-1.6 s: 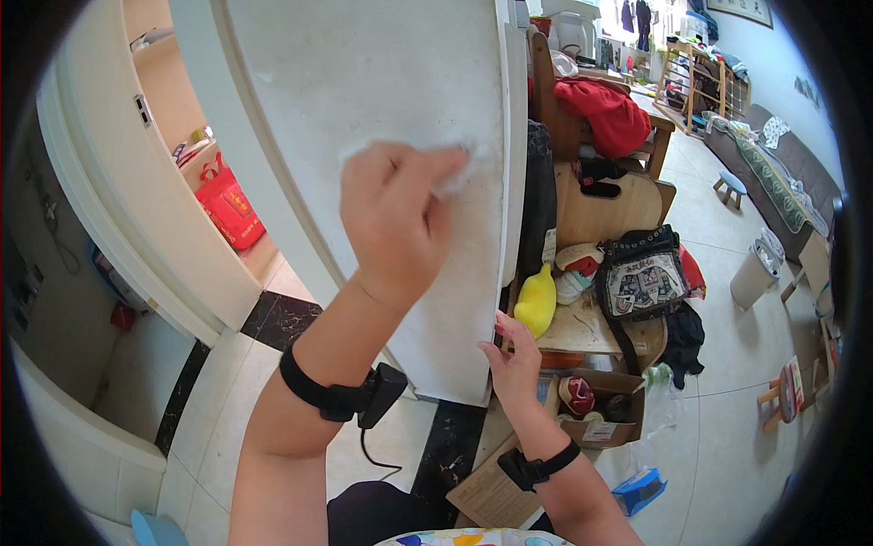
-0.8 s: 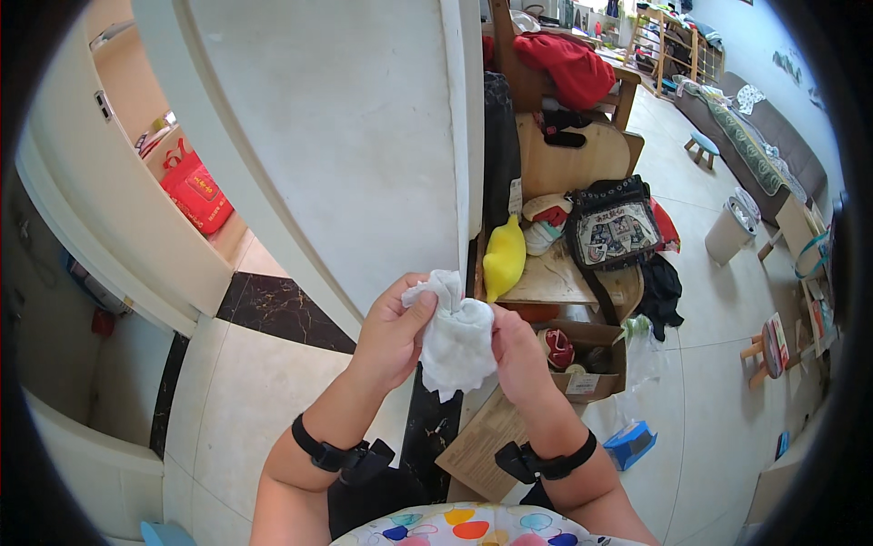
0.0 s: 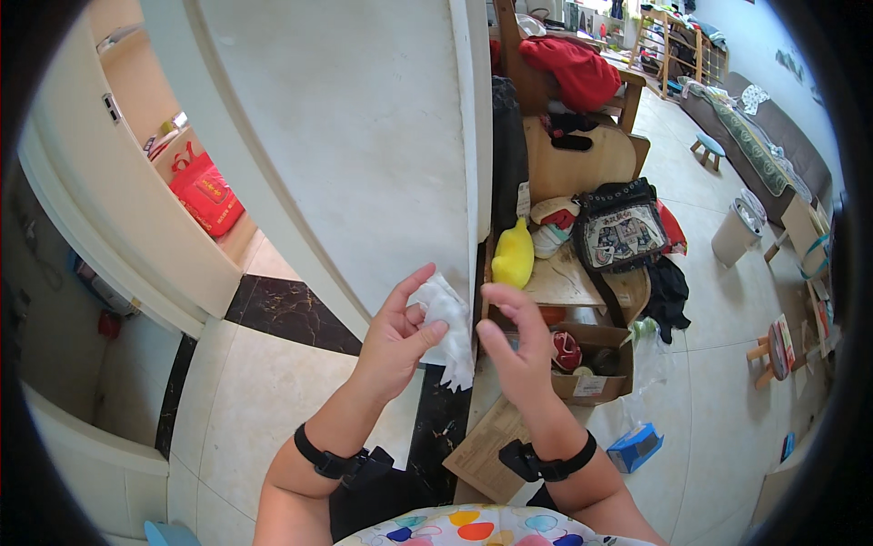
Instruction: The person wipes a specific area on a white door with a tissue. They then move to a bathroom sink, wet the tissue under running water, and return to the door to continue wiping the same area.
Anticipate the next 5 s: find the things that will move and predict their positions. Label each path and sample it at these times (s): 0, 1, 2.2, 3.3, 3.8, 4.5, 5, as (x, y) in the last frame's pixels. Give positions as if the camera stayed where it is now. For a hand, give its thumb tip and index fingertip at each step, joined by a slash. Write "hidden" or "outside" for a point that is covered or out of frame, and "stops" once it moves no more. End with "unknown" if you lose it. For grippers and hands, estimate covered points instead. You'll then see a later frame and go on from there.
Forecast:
white tissue: (447, 328) (440, 315) (328, 237) (322, 212) (341, 243) (332, 170) (348, 214)
left hand: (446, 328)/(430, 269) (435, 323)/(438, 318) (322, 238)/(318, 241) (317, 226)/(313, 222) (337, 247)/(333, 241) (314, 190)/(317, 180) (329, 224)/(331, 212)
right hand: (476, 323)/(487, 298) (445, 329)/(450, 316) (410, 255)/(406, 234) (421, 275)/(389, 244) stops

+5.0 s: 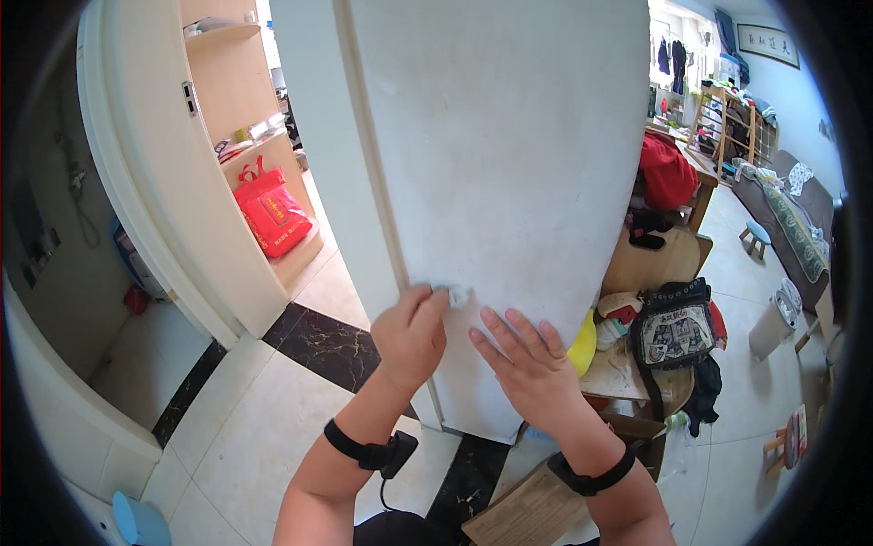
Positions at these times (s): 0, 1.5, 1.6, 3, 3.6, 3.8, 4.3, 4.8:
white tissue: (454, 296) (590, 230) (556, 297) outside outside outside stops
left hand: (432, 301)/(438, 291) (521, 213)/(549, 204) (534, 301)/(549, 289) unknown
right hand: (507, 365)/(483, 332) (536, 493)/(527, 425) (578, 489)/(572, 424) outside outside (586, 3)/outside (586, 3)/outside (581, 3)/outside

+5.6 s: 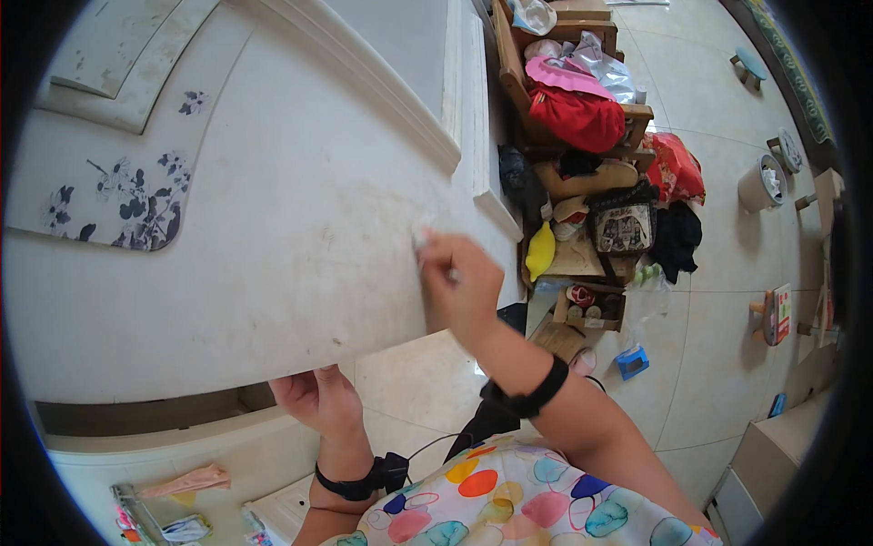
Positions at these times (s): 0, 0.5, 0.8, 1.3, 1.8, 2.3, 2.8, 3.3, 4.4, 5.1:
white tissue: (420, 242) (405, 230) (404, 248) (390, 208) (339, 271) (312, 333) (271, 362) (321, 339) (247, 356) (37, 327)
left hand: (318, 351)/(295, 345) (321, 344)/(308, 355) (311, 379)/(282, 369) (324, 377)/(218, 397) unknown
right hand: (432, 254)/(431, 248) (419, 250)/(414, 247) (421, 263)/(414, 259) (405, 223)/(401, 200) (365, 285)/(348, 281) (347, 333)/(337, 343) (306, 351)/(278, 363) (331, 350)/(323, 348) (276, 366)/(236, 371) unknown

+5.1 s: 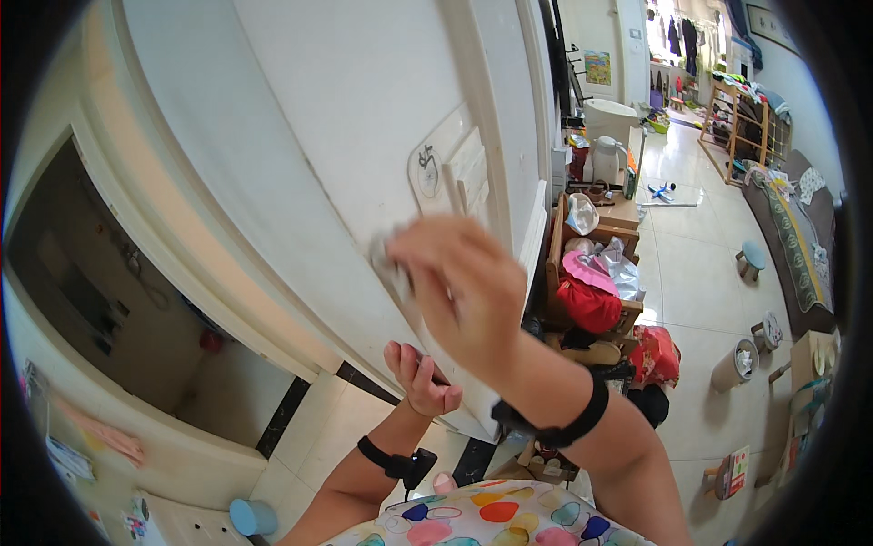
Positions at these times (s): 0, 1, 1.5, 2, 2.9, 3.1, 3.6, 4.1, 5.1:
white tissue: (389, 259) (402, 200) (400, 223) (388, 236) (425, 340) (447, 360) (444, 319) (461, 294) (446, 355)
left hand: (458, 390)/(425, 355) (464, 380)/(435, 349) (465, 383)/(443, 352) (460, 379)/(428, 357) (457, 369)/(420, 353) (458, 380)/(409, 362) (459, 383)/(407, 368) stops
right hand: (416, 252)/(402, 248) (428, 190)/(411, 183) (416, 216)/(412, 208) (403, 221)/(401, 214) (426, 349)/(428, 338) (450, 352)/(452, 344) (455, 306)/(457, 304) (464, 280)/(470, 273) (455, 347)/(457, 339)

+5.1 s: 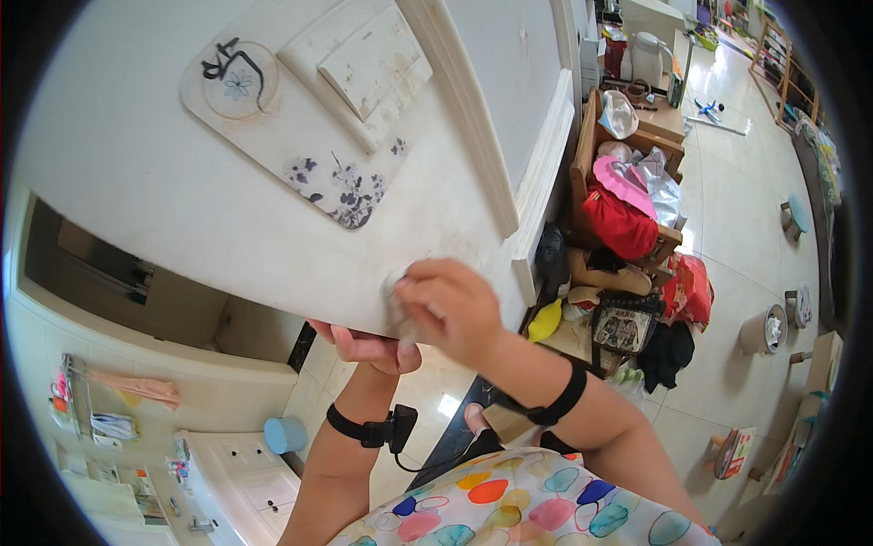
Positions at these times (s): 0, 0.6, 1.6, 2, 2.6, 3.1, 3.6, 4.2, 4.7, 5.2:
white tissue: (397, 303) (452, 248) (460, 205) (465, 206) (466, 205) (467, 215) (455, 192) (451, 230) (470, 246) (449, 264)
left hand: (415, 346)/(328, 325) (402, 357)/(316, 328) (400, 352)/(312, 327) (399, 347)/(315, 329) (404, 345)/(318, 323) (401, 352)/(316, 331) (407, 349)/(321, 327) (405, 350)/(317, 327) (399, 353)/(309, 335) (401, 357)/(313, 336)
right hand: (414, 290)/(410, 285) (457, 237)/(462, 227) (470, 196)/(470, 187) (475, 186)/(475, 176) (477, 188)/(476, 179) (474, 202)/(475, 189) (460, 190)/(462, 169) (456, 225)/(458, 208) (468, 248)/(470, 239) (461, 264)/(457, 252)

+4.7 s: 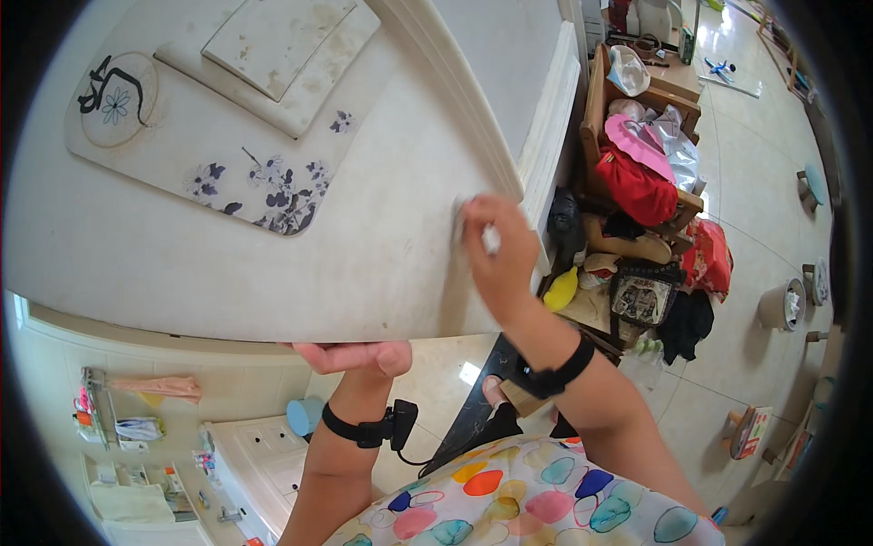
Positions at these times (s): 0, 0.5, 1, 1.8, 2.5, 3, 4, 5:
white tissue: (464, 225) (441, 248) (427, 265) (373, 302) (393, 331) (312, 319) (421, 333) (330, 311)
left hand: (384, 356)/(283, 344) (387, 360)/(287, 345) (391, 363)/(289, 345) (365, 388)/(300, 326) (343, 391)/(306, 327) (291, 384)/(274, 299) (334, 364)/(296, 304) (337, 359)/(293, 298)
right hand: (463, 228)/(463, 217) (455, 246)/(447, 234) (440, 263)/(434, 249) (403, 323)/(394, 313) (402, 335)/(391, 333) (344, 329)/(328, 325) (417, 333)/(414, 324) (364, 314)/(355, 312)

